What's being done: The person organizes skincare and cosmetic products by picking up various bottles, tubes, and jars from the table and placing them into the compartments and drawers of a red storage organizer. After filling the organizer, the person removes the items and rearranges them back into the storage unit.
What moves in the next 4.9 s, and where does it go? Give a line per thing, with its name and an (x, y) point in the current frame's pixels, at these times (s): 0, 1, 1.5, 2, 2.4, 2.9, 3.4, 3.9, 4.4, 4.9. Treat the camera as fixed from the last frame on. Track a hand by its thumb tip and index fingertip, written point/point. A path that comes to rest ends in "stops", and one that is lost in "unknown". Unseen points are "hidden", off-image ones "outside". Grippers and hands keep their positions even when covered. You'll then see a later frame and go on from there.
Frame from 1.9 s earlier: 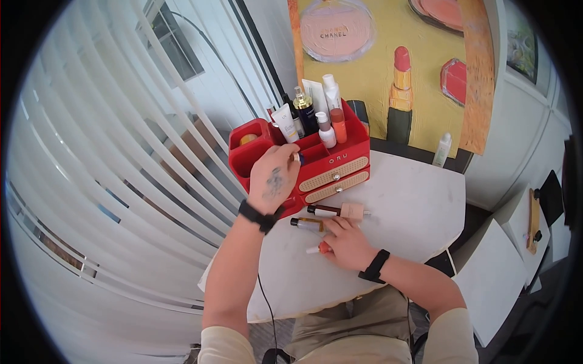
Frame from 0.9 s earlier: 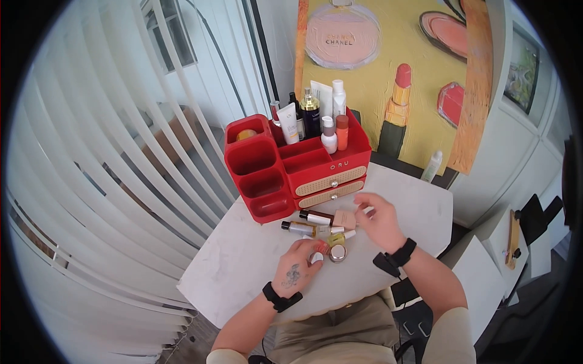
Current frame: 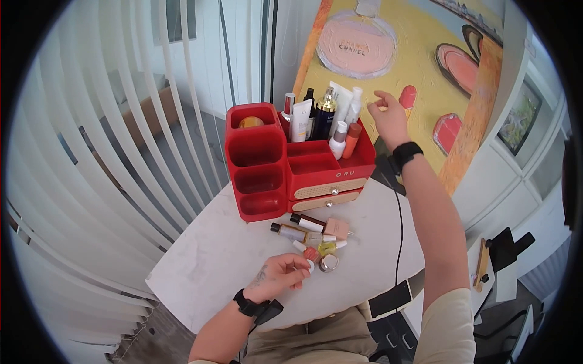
wide flat white tube: (353, 106) (361, 95) (409, 189) (360, 274) (336, 290) (322, 293) stops
left hand: (305, 272)/(308, 267) (308, 270)/(313, 264) (306, 271)/(313, 264) (306, 269)/(312, 263) (306, 268)/(312, 263) (295, 257)/(300, 254) (280, 247)/(288, 245) (263, 237)/(270, 236) (265, 238)/(271, 236) (267, 240)/(273, 236)
right hand: (371, 104)/(378, 93) (374, 76)/(375, 63) (440, 168)/(438, 159) (394, 258)/(392, 258) (369, 277)/(370, 280) (374, 243)/(375, 252) (380, 206)/(378, 218) (383, 206)/(377, 216) (375, 210)/(369, 212) (341, 197)/(341, 204)

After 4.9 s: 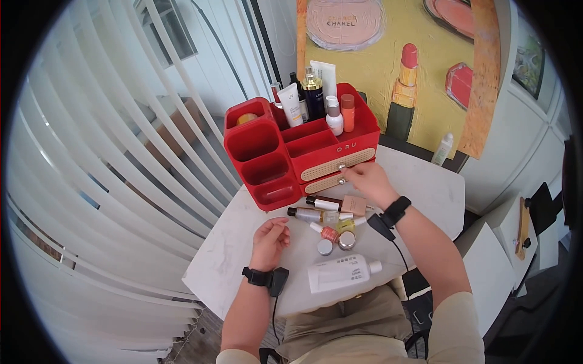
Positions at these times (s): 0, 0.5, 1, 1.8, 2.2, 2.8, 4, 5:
red drawer with woven beige front: (339, 165) (341, 173) (345, 187) stops
round jar with black lid: hidden (358, 155) (364, 163) (366, 162) (378, 158) (407, 221) (398, 221) (398, 221)
white tube with black printed text: (325, 78) (325, 78) (325, 78) (325, 78) (325, 78) (325, 78) (354, 76) (361, 115)
left hand: (280, 225)/(286, 221) (281, 224)/(287, 221) (282, 224)/(288, 222) (283, 225)/(289, 223) (283, 225)/(289, 222) (284, 225)/(289, 222) (350, 70)/(337, 64) (267, 70)/(267, 79)
right hand: (345, 171)/(350, 179) (344, 176)/(350, 186) (364, 174)/(376, 163) (355, 176)/(377, 158) (369, 174)/(386, 145) (406, 235)/(415, 203) (420, 171)/(415, 171) (419, 171)/(414, 172)

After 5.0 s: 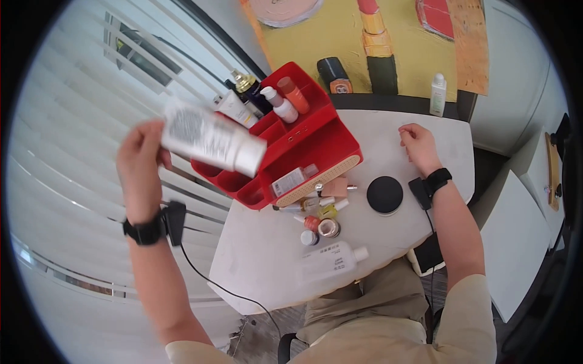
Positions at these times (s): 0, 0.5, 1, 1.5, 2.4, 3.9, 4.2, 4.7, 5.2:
red drawer with woven beige front: (314, 174) (314, 174) (314, 174) (303, 187) (305, 150) stops
white tube with black printed text: (211, 138) (261, 244) (269, 243) stops
small clear bottle with white label: (291, 181) (291, 181) (291, 181) (288, 183) (305, 213) (286, 225) stops
navy bottle with gold pump: (254, 94) (254, 94) (254, 94) (254, 94) (254, 94) (217, 102) (302, 211) (300, 229) (301, 232)
left hand: (156, 124)/(166, 126) (235, 229)/(239, 229) (236, 230)/(231, 223) (300, 229)/(308, 214) (253, 206)/(256, 189) (235, 223)/(238, 217) (236, 223)/(239, 217) (237, 223)/(240, 217) (226, 225)/(226, 220)
right hand: (403, 132)/(400, 132) (405, 132)/(401, 130) (301, 170)/(301, 155) (297, 183)/(302, 168) (307, 213)/(317, 206) (216, 87)/(223, 66) (298, 199)/(301, 185) (302, 201)/(313, 188) (255, 133)/(259, 107)

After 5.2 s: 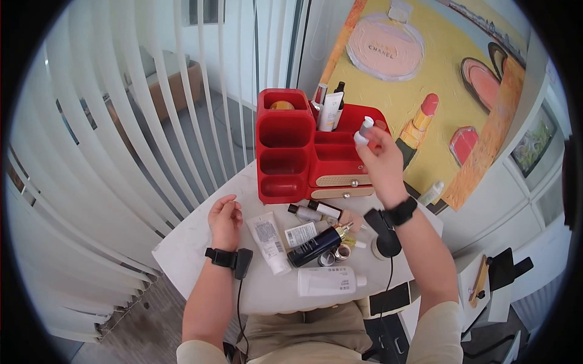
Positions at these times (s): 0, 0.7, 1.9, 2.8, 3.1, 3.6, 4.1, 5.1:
white tube with yellow stripe: (330, 111) (331, 117) (383, 118) (365, 248) stops
dark spray bottle with pale label: (340, 100) (337, 98) (380, 94) (346, 212) (359, 222) stops
square beige foundation bottle: (352, 219) (352, 219) (352, 219) (354, 204) stops
left hand: (232, 202)/(235, 196) (238, 201)/(241, 197) (238, 201)/(241, 197) (241, 202)/(245, 198) (242, 203)/(245, 198) (241, 202)/(245, 199) (238, 205)/(240, 200) (330, 98)/(326, 89)
right hand: (360, 147)/(369, 130) (329, 97)/(348, 84) (401, 71)/(403, 73) (359, 209)/(363, 203) (362, 219)/(366, 210) (382, 287)/(388, 279) (372, 291)/(380, 289) (412, 249)/(412, 250)

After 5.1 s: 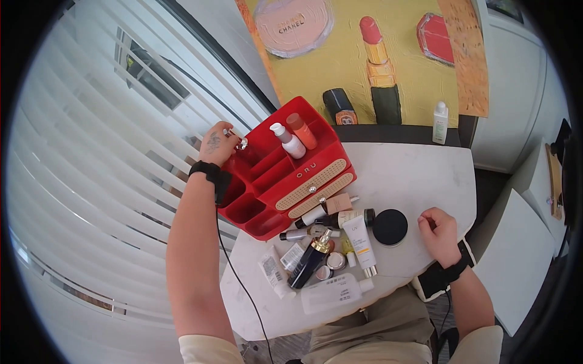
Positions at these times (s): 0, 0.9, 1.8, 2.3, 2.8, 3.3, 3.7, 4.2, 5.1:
shiny red bottle with silver cap: (240, 143) (268, 239) (277, 242) (268, 246) (260, 249) stops
round amber bottle: (217, 168) (217, 168) (217, 168) (217, 168) (217, 168) hidden hidden hidden (289, 232)
left hand: (235, 137)/(232, 129) (242, 247)/(244, 245) (262, 256)/(261, 246) (252, 251)/(251, 243) (209, 231)/(208, 224) (213, 160)/(209, 166) (217, 159)/(212, 161) (207, 163)/(205, 167) (282, 241)/(276, 229)

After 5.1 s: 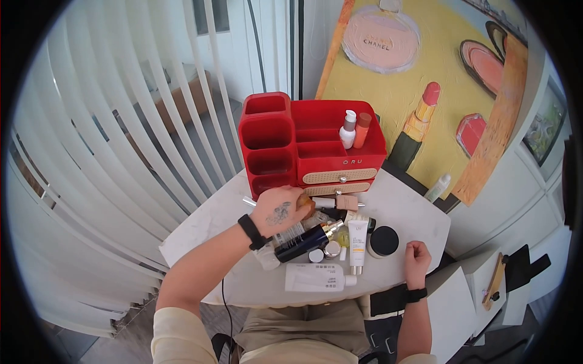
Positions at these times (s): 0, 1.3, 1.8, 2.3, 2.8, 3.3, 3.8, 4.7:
small white pump bottle: (348, 130) (352, 127) (341, 205) (330, 203) stops
coral orange bottle: (362, 130) (356, 135) (349, 223) (339, 227) stops
left hand: (306, 209)/(302, 196) (224, 199)/(232, 198) (229, 201)/(236, 199) (233, 202)/(240, 200) (226, 199)/(229, 195) (225, 195)/(228, 193) (228, 193)/(234, 193) (225, 193)/(233, 193)
right hand: (410, 245)/(408, 246) (352, 120)/(352, 117) (345, 201)/(347, 195) (358, 226)/(361, 208) (396, 238)/(404, 222) (417, 196)/(400, 196) (406, 191)/(396, 192) (414, 192)/(407, 201)

